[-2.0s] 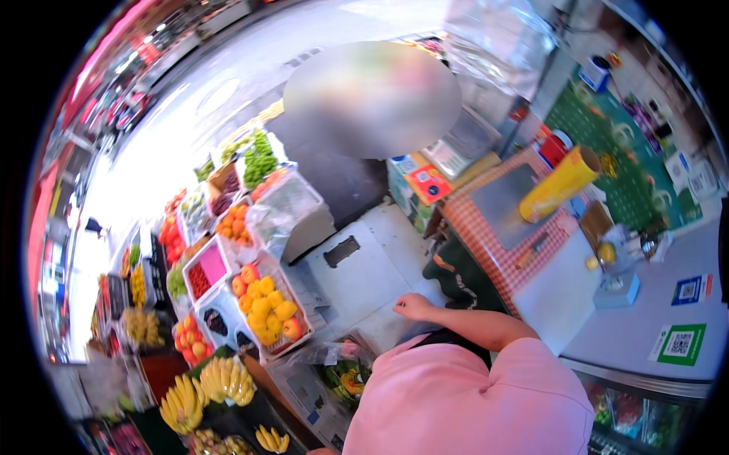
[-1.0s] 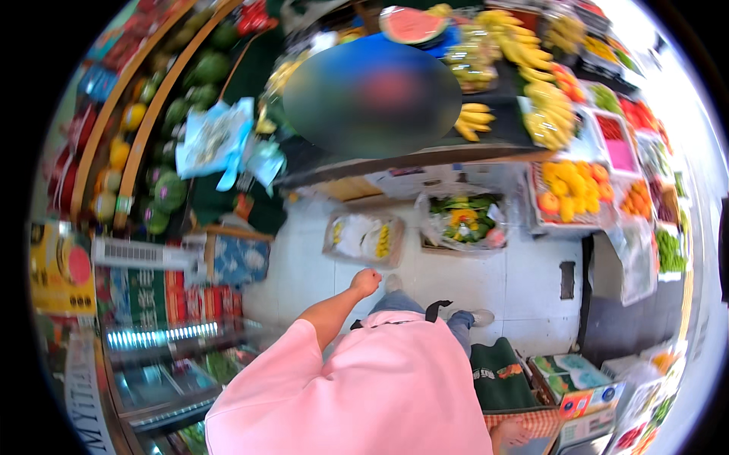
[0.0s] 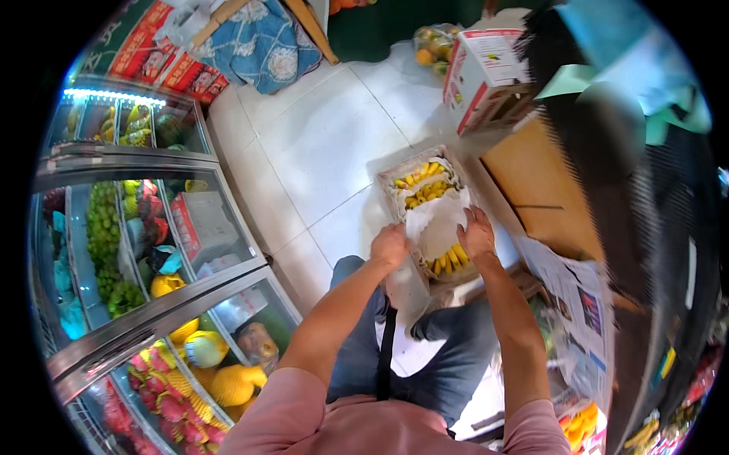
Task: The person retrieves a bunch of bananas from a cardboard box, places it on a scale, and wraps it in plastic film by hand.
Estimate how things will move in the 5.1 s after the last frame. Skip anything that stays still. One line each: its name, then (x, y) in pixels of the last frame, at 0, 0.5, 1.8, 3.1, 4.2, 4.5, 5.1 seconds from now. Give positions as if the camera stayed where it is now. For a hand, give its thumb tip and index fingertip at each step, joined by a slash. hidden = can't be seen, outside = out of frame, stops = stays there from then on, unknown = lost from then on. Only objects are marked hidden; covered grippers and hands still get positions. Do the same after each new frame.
large bunch of yellow bananas: (427, 193) (427, 193) (439, 215) outside hidden hidden hidden
white packing sheet: (436, 224) (443, 234) (458, 235) (458, 235) hidden hidden hidden
left hand: (407, 239)/(401, 225) (433, 275)/(440, 267) (417, 175)/(416, 173) (559, 418)/(566, 404) outside outside outside
right hand: (461, 225)/(467, 210) (432, 226)/(434, 226) (446, 207)/(438, 203) outside outside outside outside

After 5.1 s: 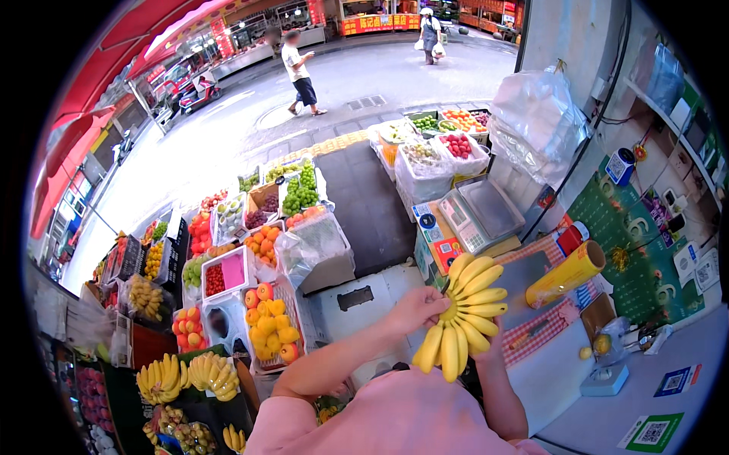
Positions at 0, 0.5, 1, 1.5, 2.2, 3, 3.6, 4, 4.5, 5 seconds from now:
large bunch of yellow bananas: (465, 314) (489, 304) (484, 297) (473, 299) (490, 298) (480, 275) (467, 293) (456, 303) (444, 325) (411, 319)
left hand: (446, 301)/(446, 307) (491, 286)/(472, 306) (462, 246)/(460, 284) (477, 282)/(466, 295) (495, 285)/(488, 294) (480, 276)/(477, 286) (466, 300)/(464, 306) (460, 314)/(460, 315) (458, 311)/(466, 325) (416, 305)/(427, 314)
right hand: (499, 301)/(475, 286) (474, 314)/(457, 295) (455, 324)/(449, 301) (444, 330)/(447, 305) (498, 304)/(491, 305) (500, 305)/(510, 291) (486, 322)/(491, 317) (477, 329)/(479, 324) (470, 322)/(470, 319) (433, 306)/(431, 302)

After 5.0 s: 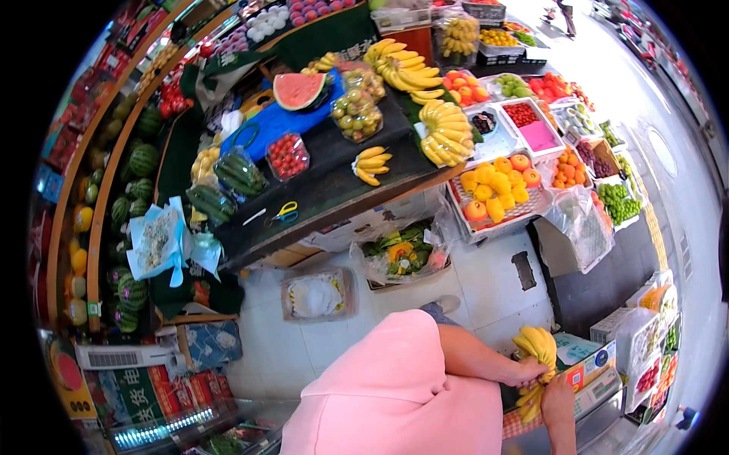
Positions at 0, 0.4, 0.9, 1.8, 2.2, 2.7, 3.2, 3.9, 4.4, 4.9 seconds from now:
large bunch of yellow bananas: (536, 364) (533, 330) (541, 342) (544, 329) (545, 334) (550, 342) (550, 338) (551, 324) (569, 330) (578, 397)
left hand: (549, 367)/(538, 378) (545, 339)/(533, 347) (546, 349)/(536, 361) (547, 342)/(541, 352) (552, 342)/(543, 352) (555, 354)/(548, 363) (555, 349)/(545, 361) (557, 340)/(550, 346) (570, 329)/(561, 340) (577, 387)/(563, 393)
right hand: (551, 389)/(554, 387) (543, 365)/(547, 364) (549, 374)/(552, 371) (542, 363)/(544, 364) (544, 364)/(543, 365) (545, 372)/(544, 376) (552, 364)/(549, 370) (554, 354)/(553, 360) outside (557, 442)/(567, 445)

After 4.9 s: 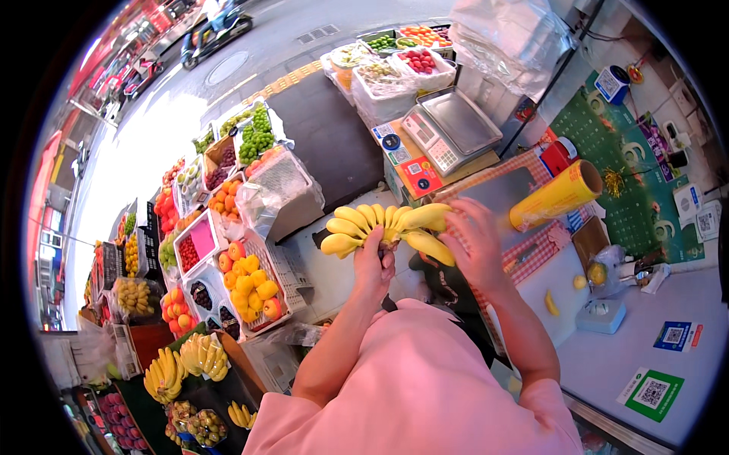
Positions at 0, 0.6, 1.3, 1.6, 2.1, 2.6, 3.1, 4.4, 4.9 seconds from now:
large bunch of yellow bananas: (385, 227) (390, 242) (382, 233) (378, 231) (414, 218) (489, 216) (474, 222) (484, 209) (484, 209)
yellow roll of plastic film: (555, 197) (555, 197) (555, 197) (555, 197) (555, 197) (573, 206) (577, 207) (527, 213) (518, 217)
left hand: (377, 229)/(388, 243) (394, 240)/(402, 255) (402, 235)/(411, 243) (417, 251)/(412, 237) (430, 230)/(424, 237) (490, 222)/(489, 224) (468, 228)/(472, 222) (519, 206)/(507, 191) (451, 111)/(453, 120)
right hand: (448, 235)/(451, 218) (437, 249)/(435, 228) (422, 256)/(423, 239) (385, 251)/(380, 232) (563, 188)/(587, 177) (583, 204)/(601, 207) (588, 204)/(604, 207) (569, 217)/(538, 199) (554, 220)/(533, 196)

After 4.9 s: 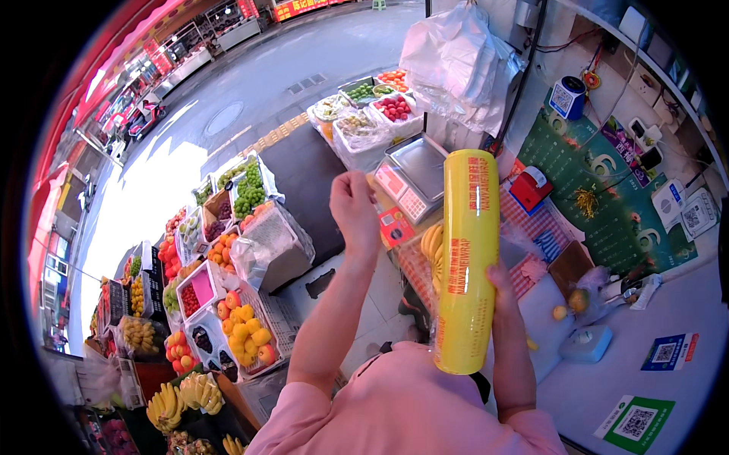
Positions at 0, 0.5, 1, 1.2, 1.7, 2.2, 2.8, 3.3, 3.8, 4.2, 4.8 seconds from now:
large bunch of yellow bananas: (434, 250) (434, 250) (434, 250) (434, 250) (434, 250) (434, 250) (444, 270) (457, 258) (453, 257) (454, 262) (433, 234)
yellow roll of plastic film: (467, 262) (494, 261) (489, 268) (486, 277) (487, 288) (487, 259) (482, 259) (492, 261) (488, 261) (499, 264) (487, 258)
left hand: (371, 176)/(376, 183) (415, 279)/(443, 286) (374, 301)/(393, 312) (393, 264)/(433, 274) (398, 246)/(413, 249) (376, 252)/(387, 259) (419, 267)/(427, 272) (442, 254)/(453, 255) (440, 253)/(451, 254) (437, 255)/(447, 255) (411, 223)/(426, 228)
right hand: (487, 264)/(472, 241) (527, 252)/(483, 246) (517, 257)/(475, 249) (509, 263)/(473, 257) (507, 271)/(476, 262) (505, 249)/(489, 248) (493, 249)/(484, 240) (504, 250)/(494, 244) (499, 249)/(492, 242) (504, 253)/(501, 248) (492, 246)/(495, 235)

